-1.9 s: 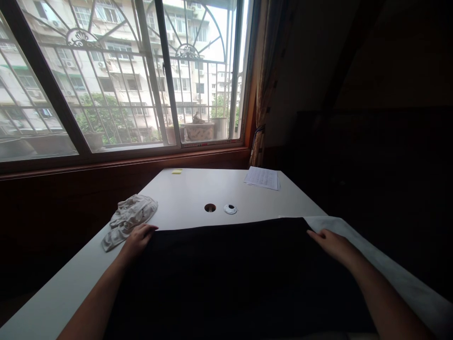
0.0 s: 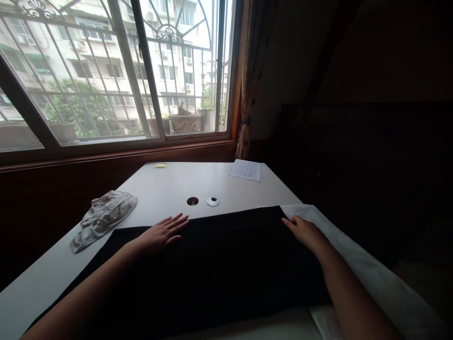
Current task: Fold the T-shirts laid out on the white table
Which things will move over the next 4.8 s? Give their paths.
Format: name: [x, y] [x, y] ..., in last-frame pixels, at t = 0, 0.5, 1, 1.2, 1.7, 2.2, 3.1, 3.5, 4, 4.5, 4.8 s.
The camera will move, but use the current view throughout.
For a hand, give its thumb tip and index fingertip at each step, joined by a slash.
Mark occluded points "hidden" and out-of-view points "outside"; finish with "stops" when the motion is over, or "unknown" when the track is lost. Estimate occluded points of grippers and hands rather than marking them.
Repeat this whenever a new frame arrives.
left hand: [180, 238]/[190, 222] [136, 241]/[142, 224] [114, 242]/[118, 226] [111, 242]/[118, 225] [116, 246]/[123, 230] [115, 246]/[122, 231] [165, 294]/[173, 260] [148, 286]/[152, 255] [124, 278]/[125, 251] [90, 287]/[94, 263] [55, 309]/[61, 287]
right hand: [283, 219]/[288, 227] [282, 219]/[289, 228] [278, 215]/[280, 210] [228, 230]/[228, 214] [204, 247]/[202, 228] [270, 219]/[266, 209] [277, 220]/[271, 213] stops

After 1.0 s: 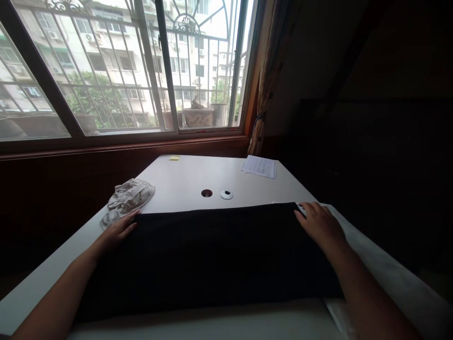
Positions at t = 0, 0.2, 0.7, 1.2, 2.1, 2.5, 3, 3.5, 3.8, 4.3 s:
black garment: [218, 257] [218, 257] [218, 257] [218, 257] [218, 257] [218, 257] [218, 257] [218, 257] [218, 257] [230, 262]
left hand: [138, 224]/[140, 211] [136, 223]/[141, 210] [139, 228]/[144, 215] [139, 228]/[143, 215] [186, 273]/[193, 244] [171, 265]/[173, 238] [149, 256]/[148, 233] [120, 260]/[121, 240] [94, 275]/[96, 257] [94, 289]/[92, 278]
right hand: [295, 211]/[297, 206] [244, 221]/[244, 207] [220, 236]/[217, 218] [285, 214]/[281, 205] [293, 216]/[286, 209] stops

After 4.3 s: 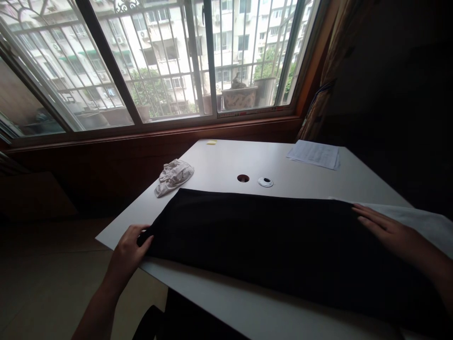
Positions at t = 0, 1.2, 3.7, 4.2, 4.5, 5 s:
black garment: [268, 245] [267, 245] [247, 239] [202, 228] [190, 230] [207, 234]
left hand: [152, 235]/[151, 228] [205, 244]/[210, 221] [187, 195]/[192, 188] [184, 199]/[190, 189] [183, 198]/[189, 187] [184, 196]/[188, 185]
right hand: [361, 220]/[351, 209] [361, 219]/[352, 209] outside [208, 189]/[202, 176] [200, 226]/[197, 214] [263, 232]/[262, 205]

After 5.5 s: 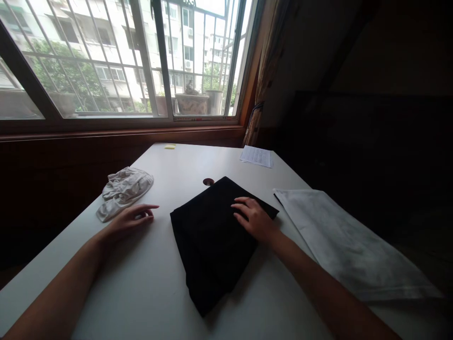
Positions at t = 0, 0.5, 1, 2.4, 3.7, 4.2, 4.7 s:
left hand: [152, 217]/[159, 207] [169, 214]/[174, 206] [186, 212]/[179, 213] [176, 204]/[175, 197] [203, 226]/[211, 211] [196, 219]/[199, 204] [189, 212]/[191, 198]
right hand: [237, 214]/[232, 207] [236, 289]/[228, 267] [238, 274]/[235, 275] [230, 281]/[224, 281] [218, 312]/[221, 306] [222, 299]/[219, 291] [222, 287]/[225, 279]

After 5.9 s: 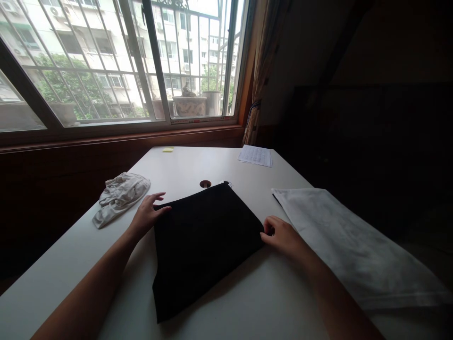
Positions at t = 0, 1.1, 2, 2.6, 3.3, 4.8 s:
black garment: [203, 243] [201, 248] [201, 248] [202, 249] [234, 257] [251, 266]
left hand: [170, 206]/[166, 195] [190, 224]/[193, 206] [185, 223]/[185, 205] [172, 212]/[173, 203] [180, 246]/[177, 243] [206, 206]/[203, 197]
right hand: [263, 234]/[267, 235] [220, 282]/[210, 251] [220, 203]/[222, 190] [246, 233]/[248, 211] [273, 200]/[278, 188] [306, 283]/[295, 255]

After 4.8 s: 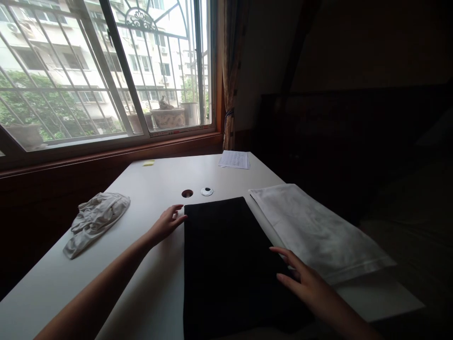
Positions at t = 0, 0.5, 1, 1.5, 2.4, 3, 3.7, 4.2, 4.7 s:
black garment: [232, 267] [237, 265] [284, 229] [335, 222] [319, 227] [318, 227] [313, 231] stops
crumpled off-white garment: [97, 220] [97, 220] [97, 220] [97, 220] [97, 220] [97, 220] [97, 220] [97, 220] [102, 211]
left hand: [187, 216]/[185, 208] [204, 209]/[198, 209] [228, 180]/[217, 179] [272, 174]/[266, 172] [292, 206]/[265, 187] [315, 252]/[303, 235] [307, 304]/[323, 281] [174, 213]/[175, 206] [104, 225]/[94, 223]
right hand: [279, 273]/[271, 249] [291, 284]/[280, 261] [353, 236]/[342, 222] unknown

